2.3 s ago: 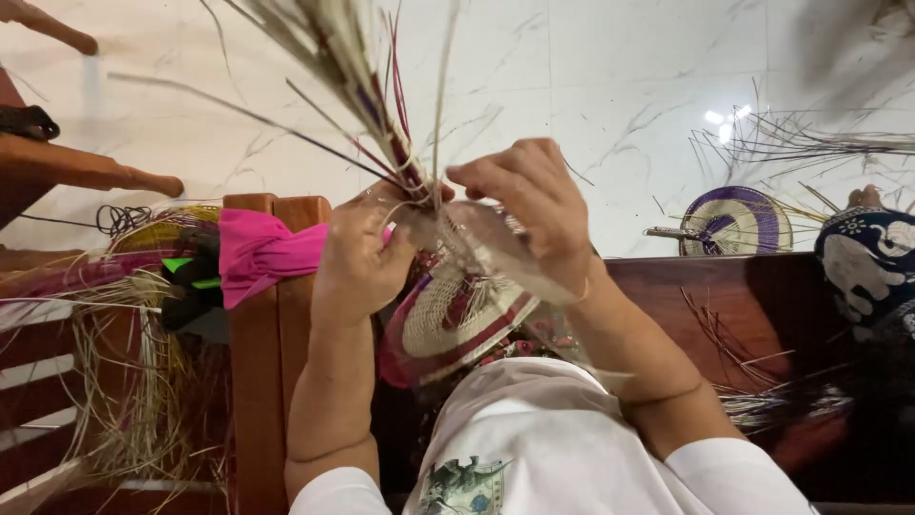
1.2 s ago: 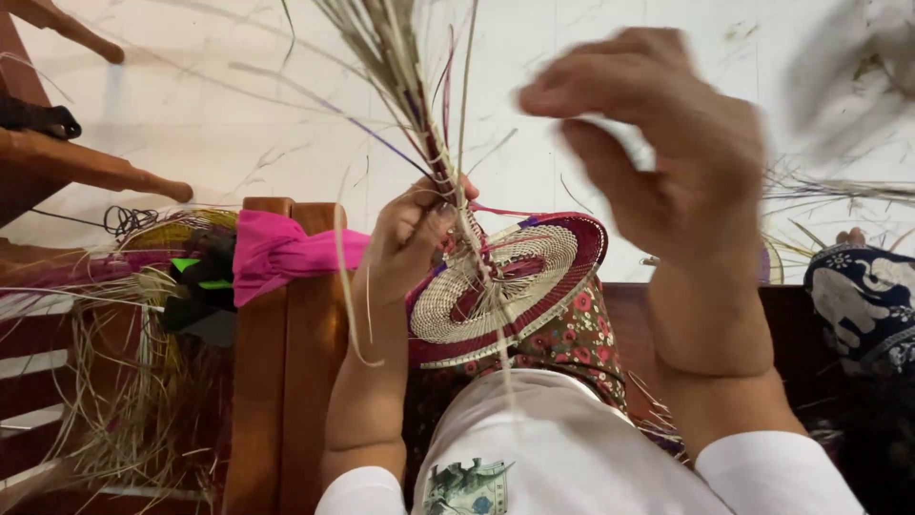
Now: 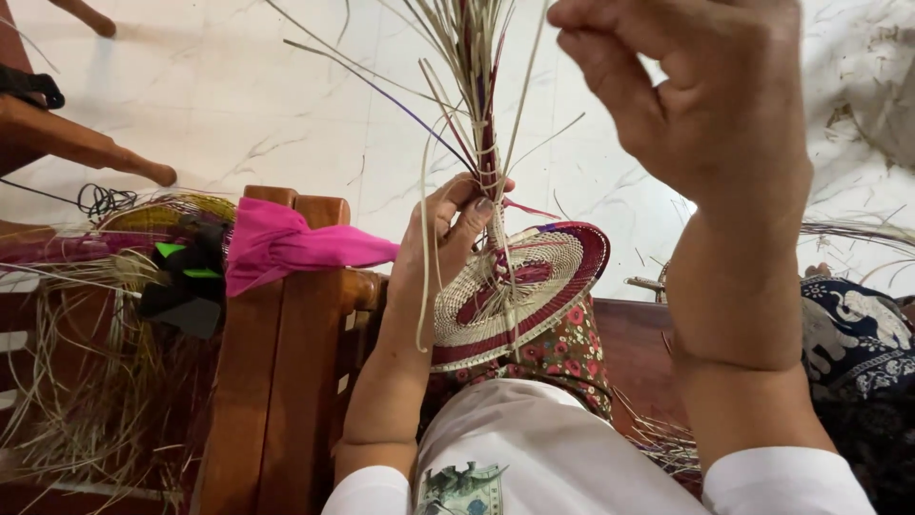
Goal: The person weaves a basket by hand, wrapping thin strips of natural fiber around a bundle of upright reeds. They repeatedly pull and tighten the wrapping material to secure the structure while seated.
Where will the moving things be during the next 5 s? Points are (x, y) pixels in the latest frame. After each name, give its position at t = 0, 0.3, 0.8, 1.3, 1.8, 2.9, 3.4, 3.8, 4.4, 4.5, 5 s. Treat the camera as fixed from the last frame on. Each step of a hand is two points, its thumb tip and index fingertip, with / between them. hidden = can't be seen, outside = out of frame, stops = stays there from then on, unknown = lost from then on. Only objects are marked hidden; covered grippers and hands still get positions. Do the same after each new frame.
left hand: (491, 201)/(507, 185) (490, 202)/(509, 188) (487, 202)/(503, 182) (493, 192)/(503, 174) (499, 193)/(497, 187) (491, 186)/(494, 188) (477, 180)/(486, 173) (477, 183)/(491, 159) (491, 174)/(488, 193) (487, 176)/(486, 197) (472, 182)/(479, 164)
right hand: (569, 24)/(562, 20) (511, 53)/(494, 22) (520, 56)/(530, 54) (554, 82)/(564, 81) (446, 98)/(454, 75) (505, 96)/(496, 96) (492, 109)/(506, 117) (529, 83)/(532, 80) (505, 92)/(501, 86) (507, 81)/(502, 77) (531, 12)/(578, 53)

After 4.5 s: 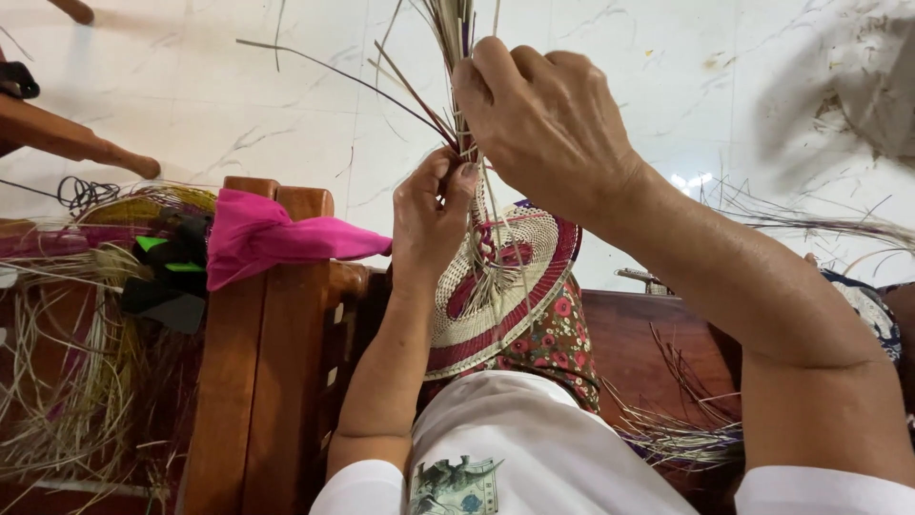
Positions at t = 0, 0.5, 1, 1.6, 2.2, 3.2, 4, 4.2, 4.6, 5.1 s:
red and cream woven basket piece with reed bundle: (486, 240) (479, 255) (451, 239) (464, 254) (469, 261) (474, 263) (467, 269) (467, 268) (480, 273) (485, 265)
left hand: (470, 168)/(470, 190) (455, 174)/(462, 156) (403, 168)/(413, 153) (438, 194)/(454, 173) (449, 218)/(458, 202) (456, 237)/(457, 212) (449, 234)/(454, 210) (452, 234)/(452, 212) (426, 209)/(459, 171) (452, 238)/(466, 210)
right hand: (486, 70)/(481, 66) outside/(561, 42) outside (461, 203)/(459, 195) (475, 196)/(476, 195) (464, 201)/(456, 203) (506, 202)/(488, 202) (512, 180)/(490, 185) (621, 86)/(610, 66) (668, 98)/(657, 74)

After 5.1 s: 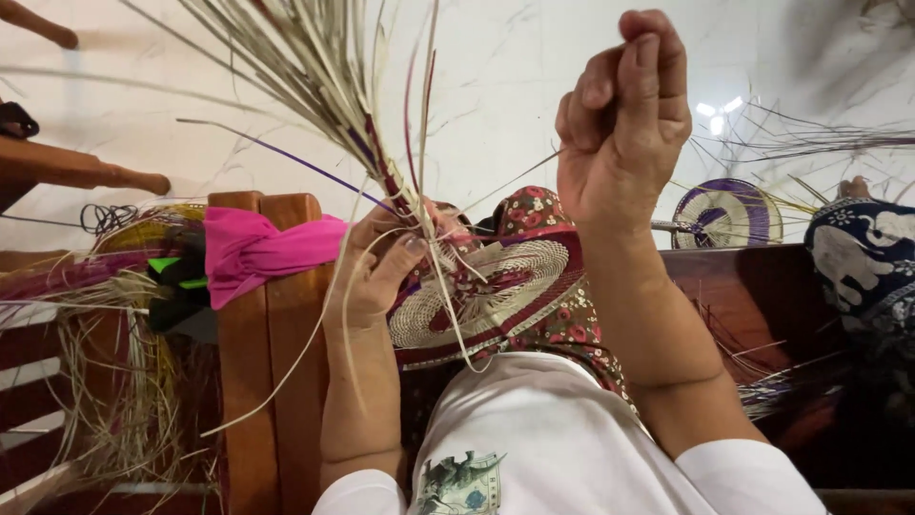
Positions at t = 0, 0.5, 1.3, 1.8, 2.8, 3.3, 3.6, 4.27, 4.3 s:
left hand: (424, 242)/(435, 210) (435, 235)/(440, 198) (456, 235)/(466, 211) (440, 228)/(454, 201) (455, 231)/(450, 200) (440, 242)/(449, 218) (454, 237)/(459, 220) (447, 241)/(455, 227) (447, 243)/(454, 229)
right hand: (643, 51)/(627, 24) (463, 212)/(444, 193) (492, 210)/(479, 205) (527, 194)/(522, 189) (472, 228)/(465, 225) (500, 163)/(497, 158) (488, 228)/(485, 214) (472, 244)/(466, 240) (472, 245)/(467, 240)

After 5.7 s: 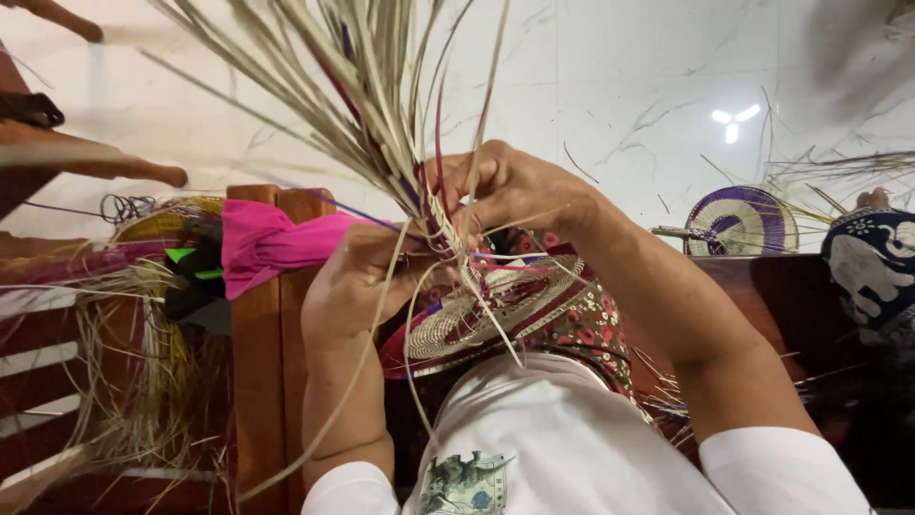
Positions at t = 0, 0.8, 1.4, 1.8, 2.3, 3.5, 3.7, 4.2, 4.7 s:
red and cream woven basket piece with reed bundle: (475, 283) (460, 283) (449, 267) (449, 264) (460, 274) (461, 261) (471, 249) (464, 244) (464, 242)
left hand: (454, 267)/(458, 265) (431, 236)/(426, 216) (432, 232)/(431, 229) (422, 226)/(437, 218) (444, 240)/(446, 224) (430, 230)/(443, 218) (440, 231)/(462, 222) (416, 222)/(440, 214) (436, 211)/(456, 191)
right hand: (459, 241)/(455, 234) (416, 230)/(437, 209) (435, 284)/(438, 289) (462, 283)/(461, 269) (451, 249)/(418, 229) (469, 261)/(467, 243) (482, 273)/(474, 263) (491, 281)/(480, 251) (468, 361)/(458, 346)

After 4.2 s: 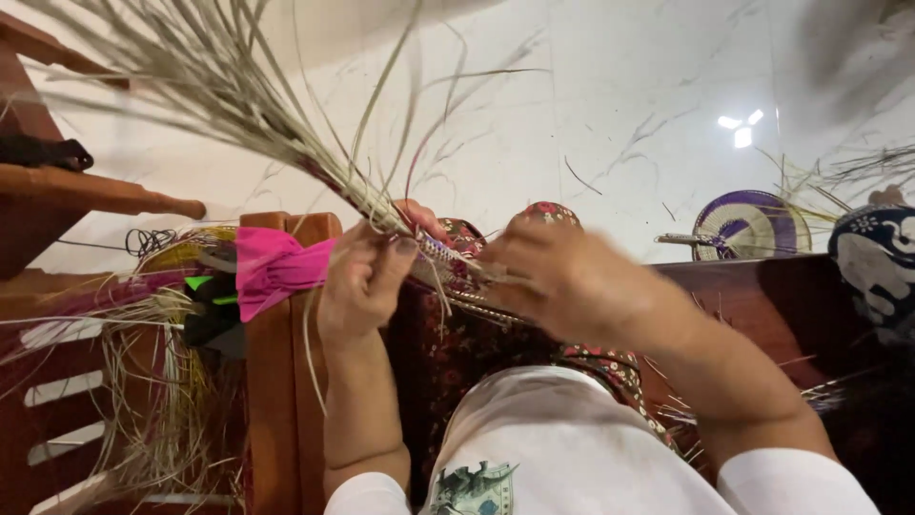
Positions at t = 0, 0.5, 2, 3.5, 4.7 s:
left hand: (409, 241)/(432, 233) (427, 231)/(445, 210) (430, 235)/(446, 218) (448, 234)/(436, 233) (458, 231)/(450, 229)
right hand: (482, 294)/(471, 266) (461, 371)/(451, 357) (473, 238)/(464, 227) (436, 236)/(440, 246) (456, 261)/(455, 265)

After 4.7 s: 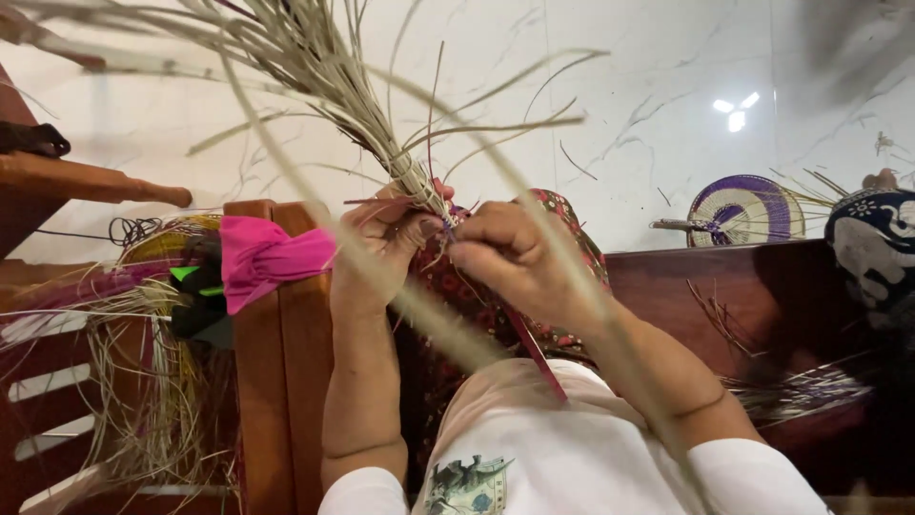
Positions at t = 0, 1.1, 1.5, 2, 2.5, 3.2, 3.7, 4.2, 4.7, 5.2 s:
red and cream woven basket piece with reed bundle: (457, 246) (466, 251) (472, 251) (470, 254) (472, 253) (472, 256) (461, 261) (468, 264) (470, 262) (467, 248)
left hand: (456, 218)/(447, 215) (441, 214)/(457, 200) (402, 192)/(448, 186) (444, 221)/(453, 200) (449, 225)/(464, 200) (458, 237)/(456, 226) (451, 232)/(455, 234) (445, 224)/(449, 220) (458, 215)/(463, 212) (455, 224)/(458, 202)
right hand: (454, 249)/(452, 253) (482, 204)/(480, 204) (479, 222)/(475, 210) (483, 195)/(479, 195) (476, 232)/(478, 227) (463, 212)/(453, 219) (468, 179)/(456, 152) (438, 216)/(440, 223) (433, 212)/(435, 209) (469, 279)/(441, 267)

